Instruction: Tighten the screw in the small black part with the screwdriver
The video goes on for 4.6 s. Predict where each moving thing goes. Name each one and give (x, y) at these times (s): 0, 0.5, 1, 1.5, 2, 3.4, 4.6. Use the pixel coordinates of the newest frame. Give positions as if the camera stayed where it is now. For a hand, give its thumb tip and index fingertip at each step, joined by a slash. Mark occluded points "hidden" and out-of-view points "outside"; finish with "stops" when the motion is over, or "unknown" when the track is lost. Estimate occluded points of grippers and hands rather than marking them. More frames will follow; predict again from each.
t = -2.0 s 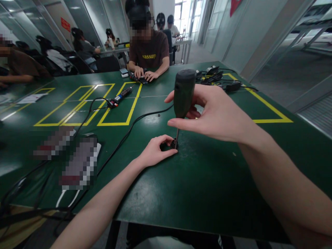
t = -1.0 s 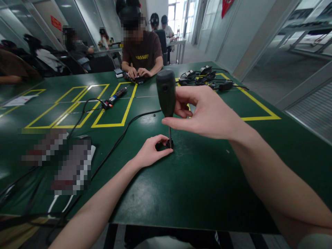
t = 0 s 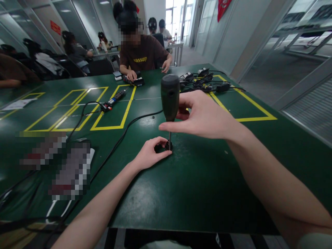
black and green screwdriver: (170, 104) (178, 103) (179, 103) (180, 103) (178, 103) (177, 102) (172, 103)
right hand: (160, 128)/(174, 124) (158, 124)/(184, 122) (160, 124)/(186, 121) (156, 123)/(186, 120) (157, 124)/(184, 121) (159, 122)/(182, 122) (159, 123)/(180, 124)

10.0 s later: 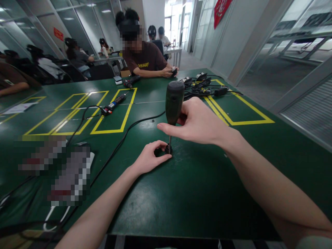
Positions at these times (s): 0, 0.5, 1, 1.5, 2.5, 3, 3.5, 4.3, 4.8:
black and green screwdriver: (174, 108) (174, 109) (174, 110) (172, 108) (176, 109) (172, 110) (168, 110) (169, 113) (166, 112)
right hand: (158, 127)/(181, 128) (158, 127)/(182, 127) (156, 129)/(181, 127) (159, 127)/(181, 128) (161, 128)/(184, 129) (158, 130)/(178, 130) (162, 128)/(174, 129) stops

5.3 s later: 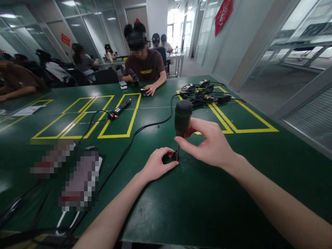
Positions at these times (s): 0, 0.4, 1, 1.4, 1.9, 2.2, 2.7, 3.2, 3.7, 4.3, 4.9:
black and green screwdriver: (182, 123) (187, 124) (188, 127) (189, 126) (191, 126) (192, 124) (191, 123) (190, 125) (191, 125) (198, 123) (199, 123)
right hand: (177, 137)/(183, 139) (180, 137)/(181, 139) (180, 144)/(181, 139) (180, 143)/(181, 140) (182, 142)/(183, 143) (183, 140)/(183, 141) (185, 139)/(183, 141) (184, 140)/(183, 143) (187, 141)/(182, 143) (189, 141)/(183, 141) (176, 139)/(180, 150)

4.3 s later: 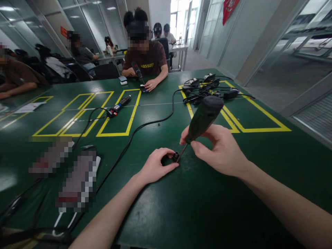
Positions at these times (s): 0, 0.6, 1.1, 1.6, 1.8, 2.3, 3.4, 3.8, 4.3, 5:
black and green screwdriver: (200, 123) (202, 124) (200, 123) (200, 124) (200, 123) (199, 124) (186, 126) (190, 123) (192, 120) (193, 120)
right hand: (190, 143)/(183, 143) (176, 141)/(180, 153) (175, 140)/(169, 144) (176, 142)/(169, 143) (177, 141)/(169, 141) (178, 142)/(171, 145) (175, 146)/(171, 145) (177, 146)/(178, 129) (178, 143)/(183, 138) (180, 144)/(184, 129)

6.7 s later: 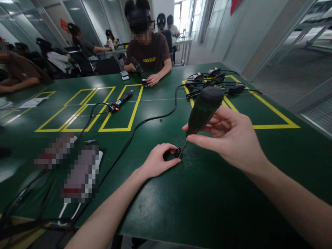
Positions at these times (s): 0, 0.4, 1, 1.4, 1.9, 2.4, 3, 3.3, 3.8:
right hand: (185, 140)/(190, 119) (185, 139)/(194, 117) (187, 140)/(192, 117) (188, 141)/(193, 117) (187, 140)/(191, 117) (189, 139)/(189, 120) (192, 141)/(190, 126) (194, 140)/(191, 128) (194, 140)/(191, 130)

